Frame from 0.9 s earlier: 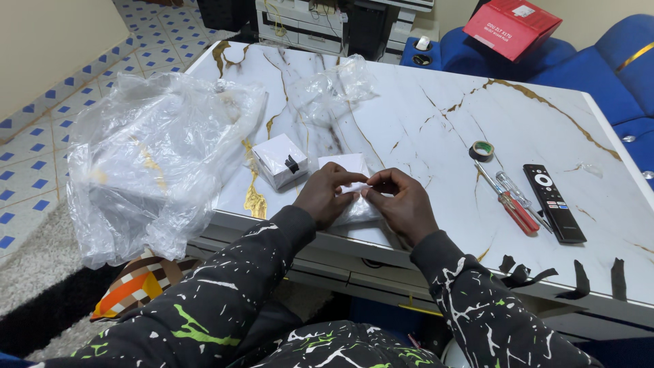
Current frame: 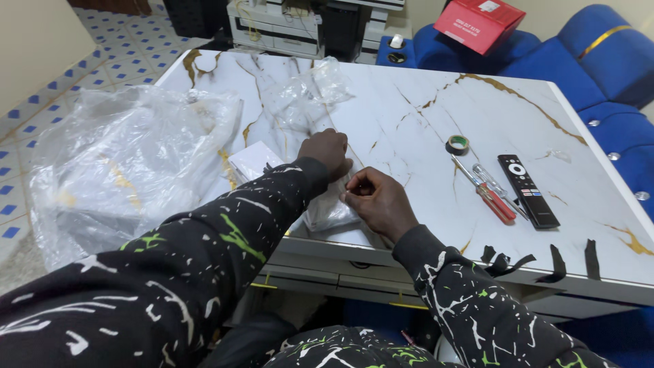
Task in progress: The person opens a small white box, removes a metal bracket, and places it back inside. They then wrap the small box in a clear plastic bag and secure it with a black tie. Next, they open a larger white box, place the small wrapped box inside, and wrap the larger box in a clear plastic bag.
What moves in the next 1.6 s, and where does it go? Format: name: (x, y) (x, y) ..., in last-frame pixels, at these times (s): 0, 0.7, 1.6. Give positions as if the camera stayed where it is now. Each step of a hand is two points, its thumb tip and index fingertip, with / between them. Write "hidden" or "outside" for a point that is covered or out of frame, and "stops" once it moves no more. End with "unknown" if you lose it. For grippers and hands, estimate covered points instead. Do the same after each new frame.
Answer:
left hand: (347, 163)/(339, 156) (323, 139)/(333, 134) (330, 184)/(331, 170)

